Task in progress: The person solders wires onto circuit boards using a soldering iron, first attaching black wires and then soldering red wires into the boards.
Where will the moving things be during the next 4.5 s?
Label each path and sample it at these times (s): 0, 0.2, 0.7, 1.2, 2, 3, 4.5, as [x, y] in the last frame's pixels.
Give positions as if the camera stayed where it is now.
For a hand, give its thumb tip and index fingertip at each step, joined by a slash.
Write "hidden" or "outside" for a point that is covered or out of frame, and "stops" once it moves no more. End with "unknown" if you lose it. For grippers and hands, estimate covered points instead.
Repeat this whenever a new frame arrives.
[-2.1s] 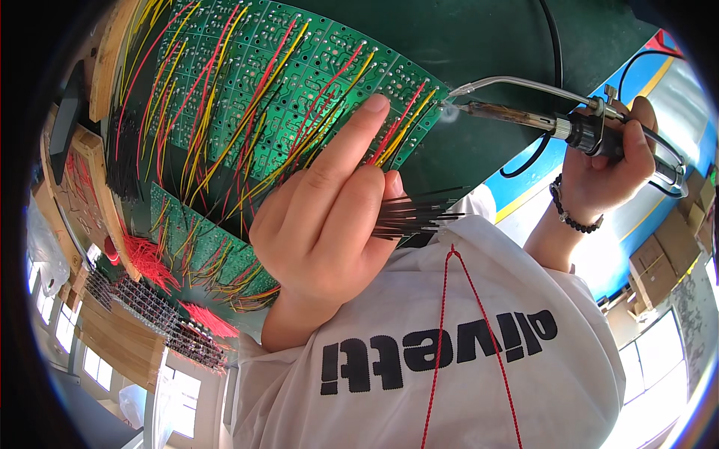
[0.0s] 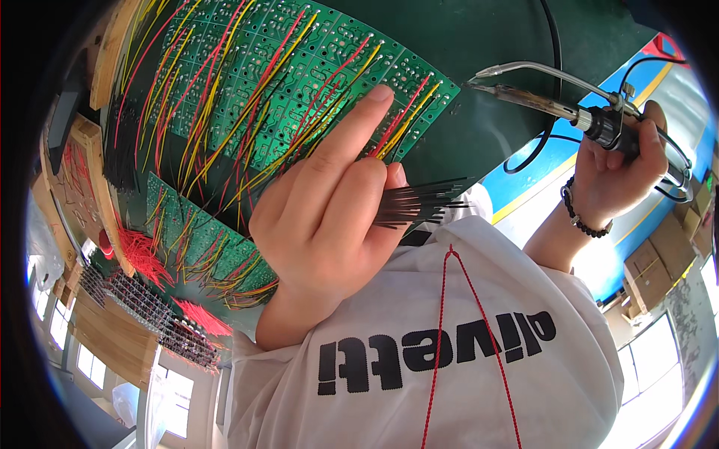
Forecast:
soldering iron with solder feed tube: [595, 123] [598, 119] [608, 101] [581, 13] outside outside [595, 9]
bunch of black wires: [407, 204] [407, 205] [146, 287] [97, 164] hidden hidden hidden
bunch of red wires: hidden hidden hidden hidden hidden [131, 263] [116, 292]
left hand: [378, 157]/[362, 178] [381, 158]/[365, 177] [150, 243]/[159, 223] [104, 186]/[91, 175] [123, 248]/[113, 233] [138, 264]/[125, 256] [109, 302]/[102, 294]
right hand: [650, 121]/[641, 134] [652, 121]/[641, 132] [657, 106]/[647, 129] [620, 13]/[621, 43] unknown

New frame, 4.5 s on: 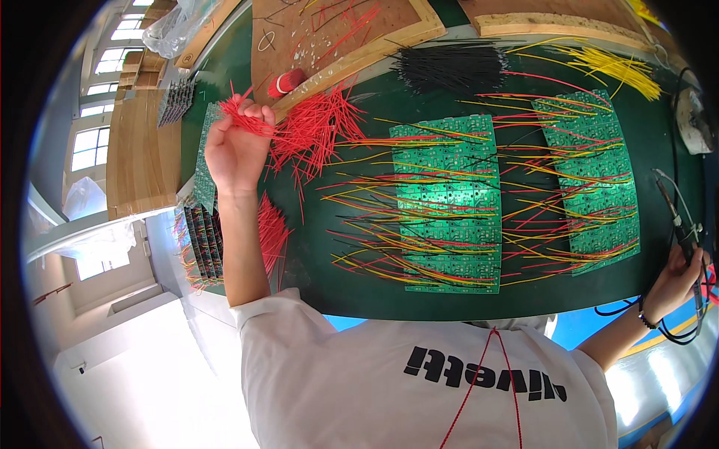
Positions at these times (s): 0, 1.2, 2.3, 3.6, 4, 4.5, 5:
soldering iron with solder feed tube: [685, 238] [689, 236] hidden [647, 178] [643, 173] [646, 172] [656, 154]
bunch of red wires: [247, 119] [238, 142] [379, 122] [529, 171] [530, 171] [529, 171] [513, 135]
left hand: [229, 113]/[235, 100] [242, 135]/[253, 115] [417, 134]/[425, 134] [525, 144]/[531, 134] [525, 144]/[529, 134] [522, 142]/[527, 134] [510, 126]/[522, 117]

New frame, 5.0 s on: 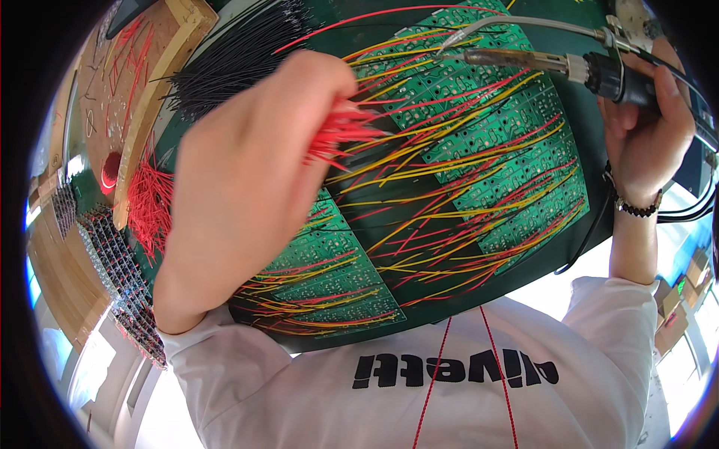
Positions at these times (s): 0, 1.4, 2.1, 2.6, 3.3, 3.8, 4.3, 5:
soldering iron with solder feed tube: [603, 75] [607, 155] [610, 153] [604, 155] [603, 149] [600, 152] [601, 153] [643, 126]
bunch of red wires: [339, 130] [415, 230] [421, 225] [421, 223] [411, 209] [419, 210] [422, 210] [309, 216]
left hand: [332, 115]/[346, 92] [404, 177]/[404, 155] [405, 175]/[409, 152] [406, 171]/[408, 152] [403, 165]/[403, 154] [401, 164]/[401, 154] [402, 163]/[402, 155] [360, 236]/[349, 168]
right hand: [664, 79]/[622, 55] [635, 123]/[625, 104] [611, 140]/[640, 105] [627, 130]/[625, 107] [634, 120]/[630, 106] [665, 133]/[636, 102] [639, 129]/[640, 108] [701, 131]/[687, 95]

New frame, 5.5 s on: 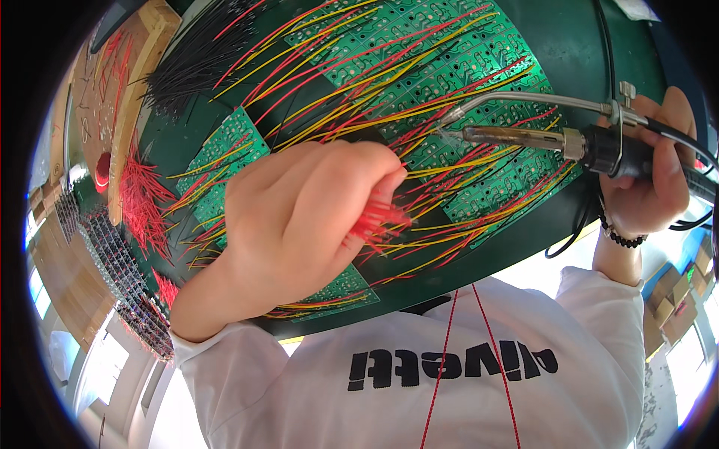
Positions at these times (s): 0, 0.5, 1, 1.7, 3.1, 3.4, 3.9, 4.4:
soldering iron with solder feed tube: [602, 149] [601, 165] [597, 167] [592, 172] [604, 127] [608, 110] [613, 198] [593, 197]
bunch of red wires: [377, 221] [387, 211] [394, 215] [406, 245] [371, 203] [264, 226] [430, 275] [422, 277]
left hand: [385, 169]/[388, 155] [380, 195]/[377, 157] [385, 175]/[388, 156] [378, 180]/[386, 153] [340, 185]/[365, 154] [281, 203]/[282, 171] [415, 229]/[419, 223] [420, 224]/[416, 220]
right hand: [663, 148]/[636, 108] [660, 164]/[647, 136] [667, 157]/[652, 142] [644, 154]/[643, 132] [673, 144]/[648, 85] [673, 121]/[652, 108] [663, 209]/[660, 138] [645, 186]/[623, 139]

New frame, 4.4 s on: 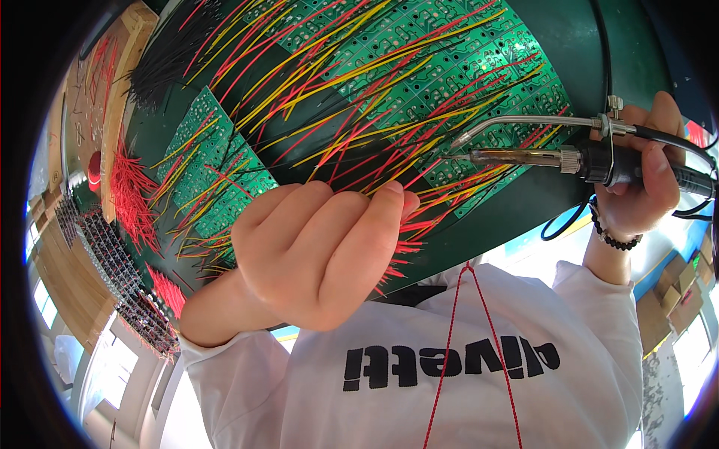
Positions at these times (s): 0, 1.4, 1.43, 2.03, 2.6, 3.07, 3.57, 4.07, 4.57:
soldering iron with solder feed tube: [597, 163] [617, 143] [615, 143] [615, 179] [616, 189] [602, 223] [601, 217] [600, 211] [600, 211]
bunch of red wires: [400, 253] [365, 257] [356, 264] [382, 299] [414, 317] [446, 265] [448, 254] stops
single red wire: hidden hidden hidden [431, 286] [443, 261] [456, 235] [461, 228] [463, 226] [465, 224]
left hand: [396, 193]/[387, 186] [370, 203]/[367, 189] [364, 206]/[360, 190] [379, 262]/[398, 257] [406, 253]/[412, 245] [429, 232]/[442, 224] [423, 221]/[440, 212] unknown
right hand: [653, 146]/[623, 98] [673, 152]/[650, 81] [672, 148]/[647, 79] [674, 178]/[655, 130] [672, 208]/[656, 190] [649, 226]/[648, 210] [646, 221]/[647, 205] [649, 215]/[630, 182] [647, 213]/[618, 189]

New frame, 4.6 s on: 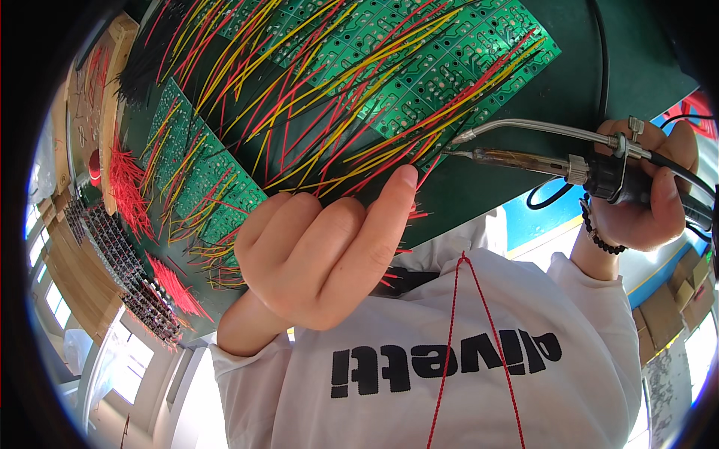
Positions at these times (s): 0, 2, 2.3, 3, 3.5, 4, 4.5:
soldering iron with solder feed tube: [603, 176] [612, 178] [606, 177] [608, 179] [628, 171] hidden outside
bunch of red wires: [411, 222] [406, 224] [405, 225] [405, 225] [342, 280] [147, 83] [222, 55]
single red wire: [421, 185] [422, 178] [421, 178] [421, 178] [393, 199] stops
right hand: [659, 177]/[622, 151] [662, 188]/[654, 166] [661, 187]/[653, 168] [662, 182]/[652, 164] [678, 158]/[668, 157] unknown

